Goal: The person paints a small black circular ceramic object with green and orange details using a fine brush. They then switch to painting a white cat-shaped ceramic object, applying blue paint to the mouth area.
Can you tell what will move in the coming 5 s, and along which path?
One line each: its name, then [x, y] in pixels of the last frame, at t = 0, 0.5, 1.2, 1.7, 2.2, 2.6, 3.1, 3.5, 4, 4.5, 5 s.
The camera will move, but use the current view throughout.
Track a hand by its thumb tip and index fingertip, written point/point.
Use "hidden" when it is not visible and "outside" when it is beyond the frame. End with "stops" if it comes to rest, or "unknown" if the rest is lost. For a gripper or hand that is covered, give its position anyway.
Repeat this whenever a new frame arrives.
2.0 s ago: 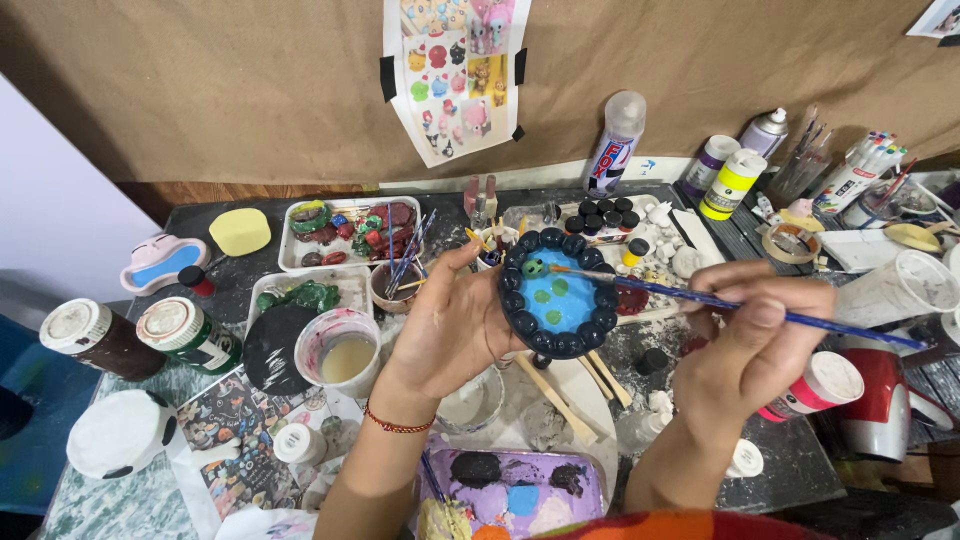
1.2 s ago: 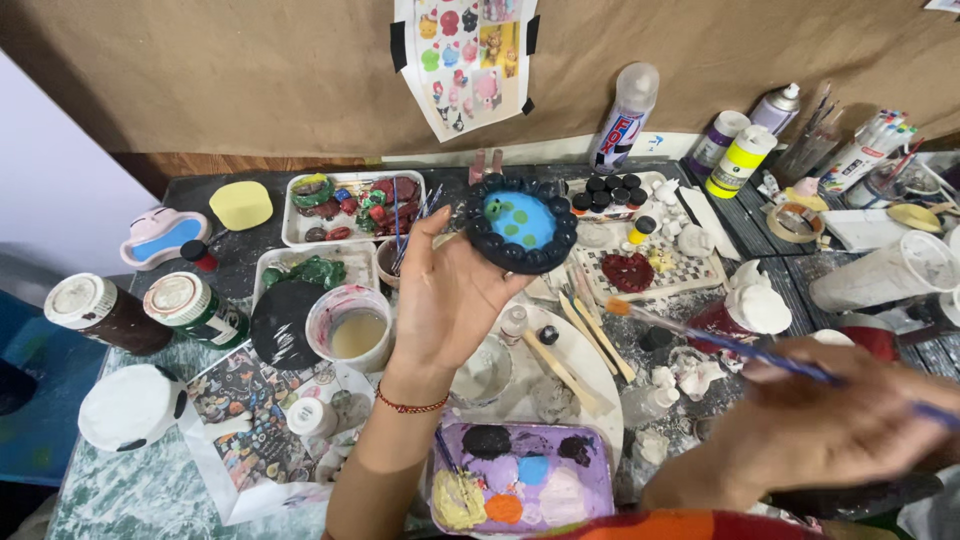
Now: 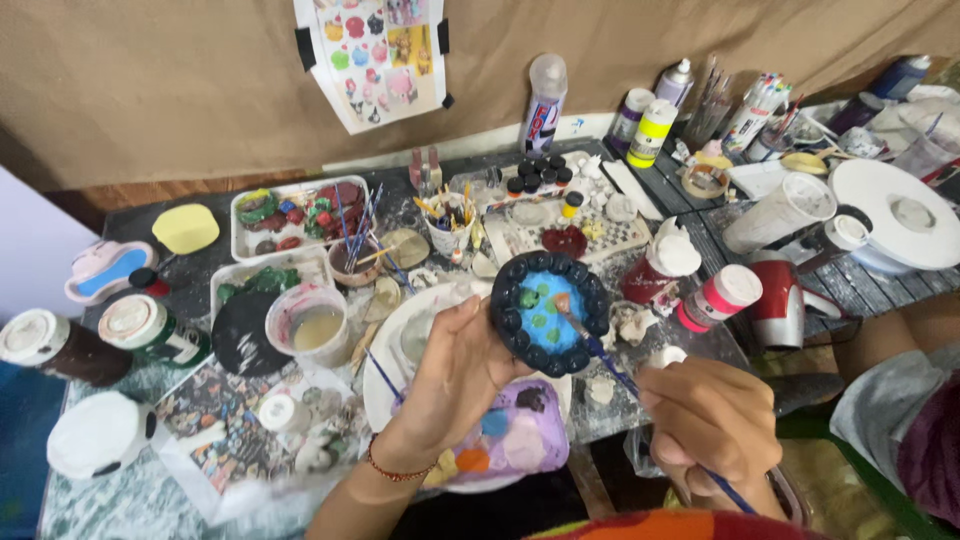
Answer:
black round ceramic dish with blue center: [549, 312] [515, 459] [534, 482] [528, 471] [530, 464] [535, 465] [539, 467] [543, 469] stops
blue paintbrush with orange bristles: [653, 408] [664, 472] [653, 464] [674, 536] outside outside outside outside outside outside outside
left hand: [472, 296]/[543, 287] [452, 456]/[507, 434] [468, 470]/[526, 454] [462, 472]/[518, 448] [475, 472]/[520, 442] [479, 473]/[525, 445] [483, 473]/[530, 446] [487, 472]/[533, 447] stops
right hand: [651, 434]/[665, 397] [676, 452]/[676, 458] [666, 451]/[657, 455] outside/[704, 531] outside [630, 535]/outside outside outside outside/[626, 530] outside/[628, 539] outside/[638, 532]

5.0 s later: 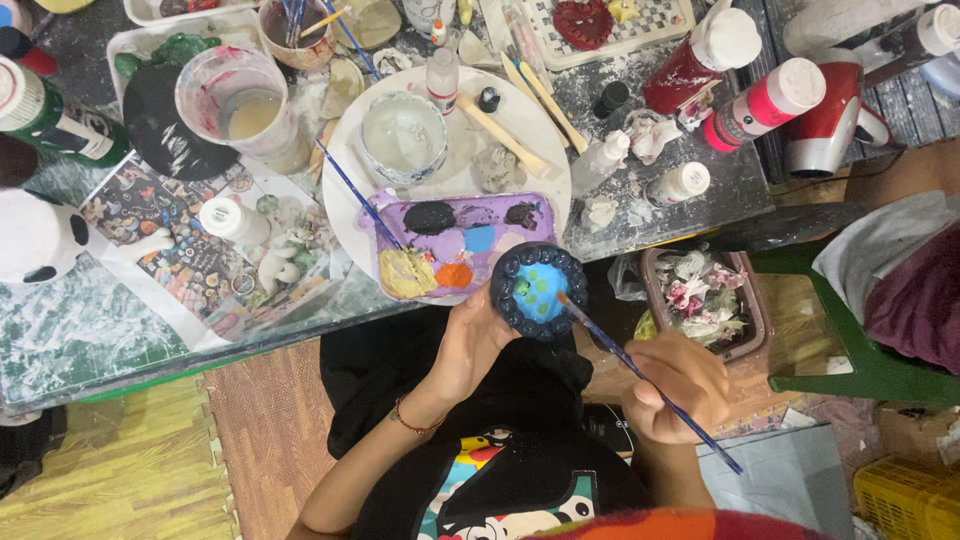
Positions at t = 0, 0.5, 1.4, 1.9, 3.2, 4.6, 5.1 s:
black round ceramic dish with blue center: [538, 291] [510, 296] outside outside outside outside outside
blue paintbrush with orange bristles: [648, 382] [740, 372] [344, 303] [80, 391] [74, 379] [575, 234] [785, 274]
left hand: [478, 290]/[528, 267] [445, 290]/[506, 272] [33, 469]/[118, 368] outside outside [308, 279]/[291, 263] [399, 237]/[367, 185]
right hand: [633, 377]/[639, 355] [765, 352]/[816, 392] [376, 267]/[357, 284] [29, 359]/[25, 358] [30, 347]/[23, 345] [590, 221]/[584, 230] [818, 278]/[792, 230]

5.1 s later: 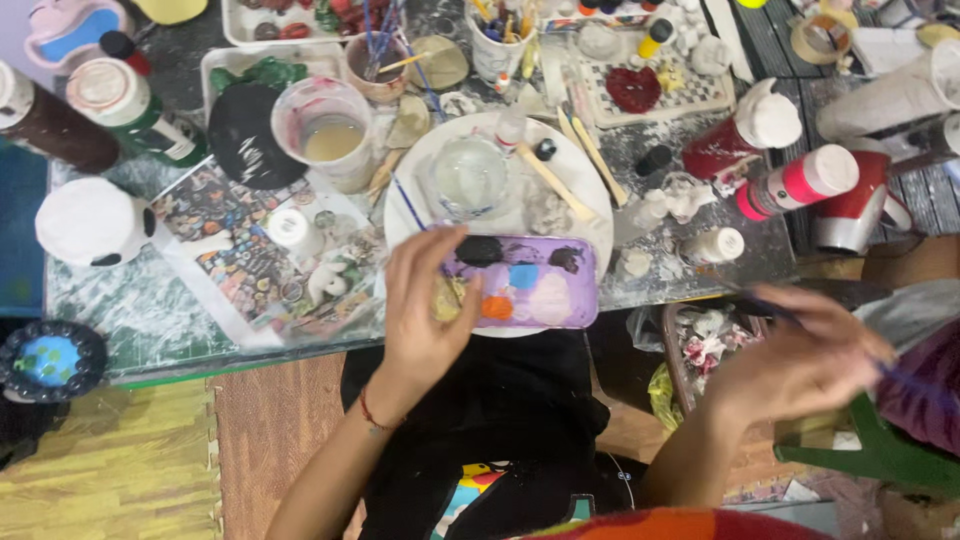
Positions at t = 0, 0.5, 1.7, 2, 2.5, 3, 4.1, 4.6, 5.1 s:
blue paintbrush with orange bristles: [833, 342] [520, 126] [499, 95] [524, 82] [534, 108] outside outside outside outside
pink face-shaped ceramic dish with blue mouth: [75, 30] [75, 30] [75, 30] [75, 30] [75, 30] [75, 30] outside outside outside
left hand: [478, 277]/[460, 230] [474, 169]/[460, 127] [467, 160]/[464, 129] [459, 157]/[460, 125] [448, 159]/[447, 121] [261, 71]/[259, 47] outside outside outside
right hand: [865, 349]/[839, 302] [516, 167]/[540, 146] [496, 126]/[489, 92] [517, 117]/[520, 83] [537, 160]/[547, 140] [321, 40]/[333, 21] outside outside outside

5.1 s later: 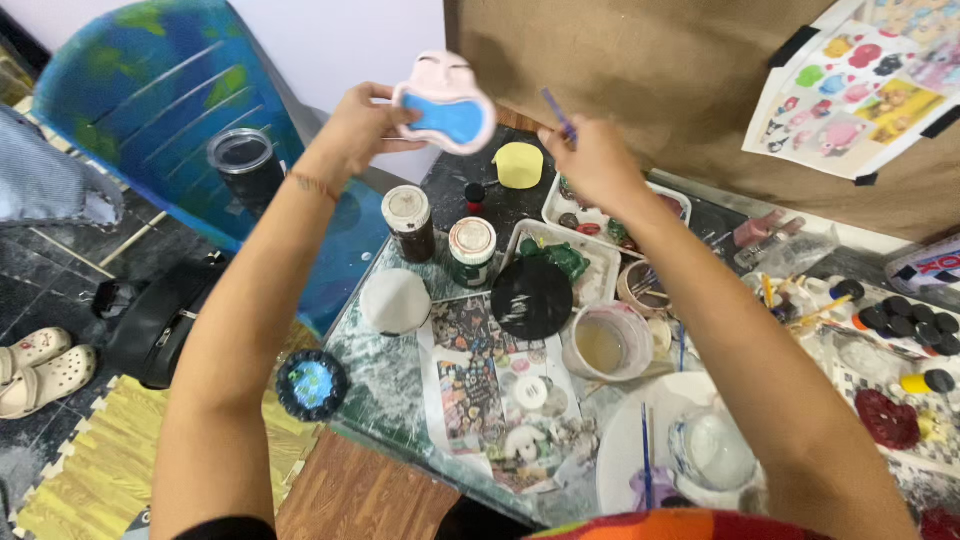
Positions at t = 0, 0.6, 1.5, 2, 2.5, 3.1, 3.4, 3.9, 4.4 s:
blue paintbrush with orange bristles: [561, 117] outside outside outside outside outside outside [696, 530] [664, 477]
pink face-shaped ceramic dish with blue mouth: [444, 105] [789, 433] outside outside outside outside [572, 532] [542, 521] [552, 534]
left hand: [414, 114]/[405, 101] [746, 495]/[743, 415] outside outside outside outside/[669, 501] [531, 515]/[606, 476] [489, 521]/[550, 473] [512, 528]/[567, 482]
right hand: [543, 136]/[559, 142] [913, 501]/[873, 478] outside outside outside outside outside [683, 535]/[699, 511] [652, 487]/[671, 484]

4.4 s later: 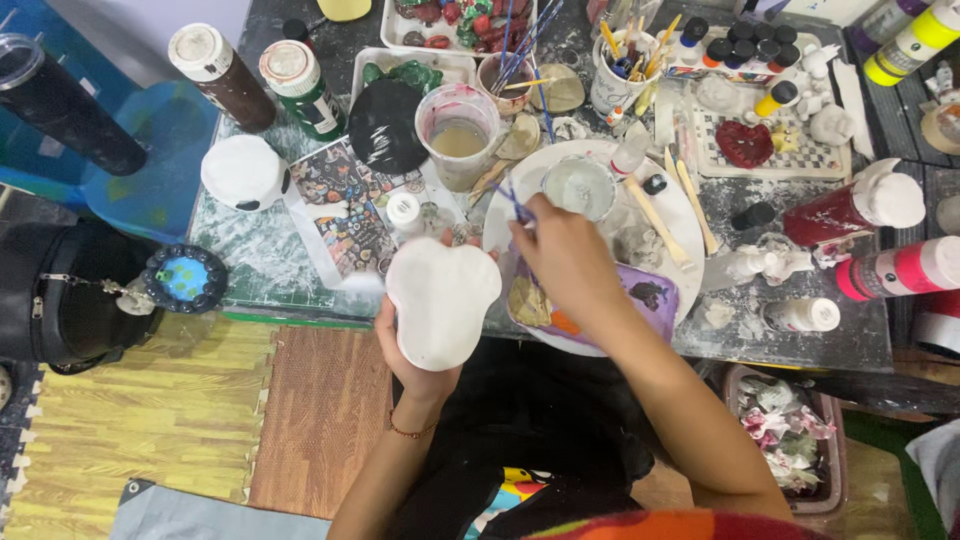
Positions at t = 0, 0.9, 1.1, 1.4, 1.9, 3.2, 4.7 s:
blue paintbrush with orange bristles: [523, 214] [642, 367] [642, 367] [651, 377] [668, 386] [662, 393] [671, 390]
thin blue paintbrush with yellow paint: [516, 207] [609, 342] [611, 343] [622, 357] [635, 363] [631, 367] [640, 372]
pink face-shaped ceramic dish with blue mouth: [441, 300] [455, 306] [459, 307] [467, 309] [483, 315] stops
left hand: [386, 295]/[434, 246] [403, 301]/[450, 252] [409, 302]/[455, 255] [417, 302]/[459, 259] [435, 310]/[477, 264] stops
right hand: [514, 225]/[533, 219] [603, 338]/[610, 329] [609, 344]/[616, 338] [624, 355]/[631, 349] [638, 368]/[643, 366] stops

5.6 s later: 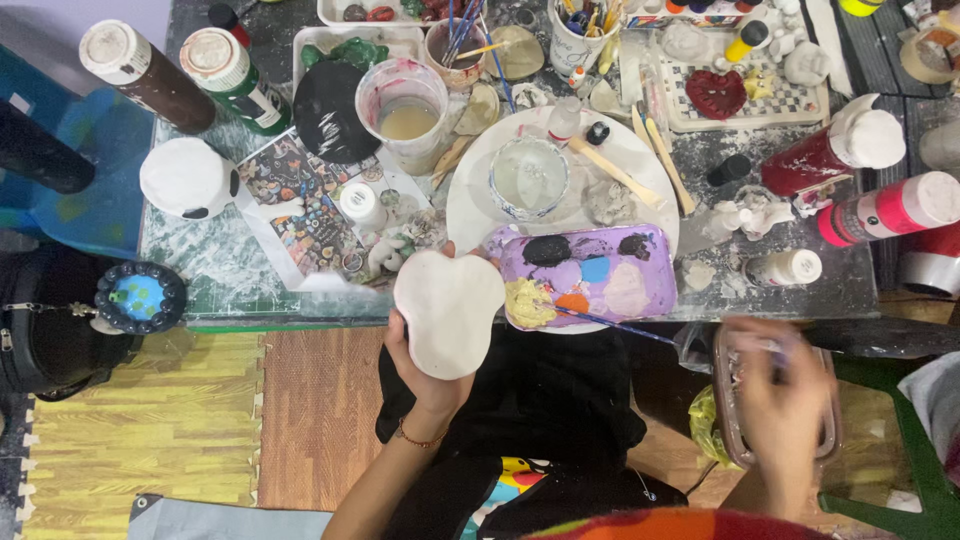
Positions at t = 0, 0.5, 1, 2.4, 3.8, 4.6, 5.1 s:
blue paintbrush with orange bristles: [777, 360] [853, 392] [746, 305] [875, 181] [661, 315] [631, 328] [742, 191]
pink face-shaped ceramic dish with blue mouth: [447, 310] [436, 304] [436, 304] [433, 304] [521, 264] [533, 242] [606, 172]
left hand: [391, 311]/[435, 261] [380, 304]/[422, 245] [378, 302]/[427, 253] [377, 302]/[423, 255] [454, 254]/[508, 188] [565, 311]/[446, 199] [531, 262]/[471, 166]
right hand: [748, 336]/[742, 332] [927, 419]/[850, 363] [800, 283]/[753, 299] [911, 190]/[843, 167] [544, 349]/[538, 306] [603, 283]/[613, 245] [686, 195]/[669, 184]

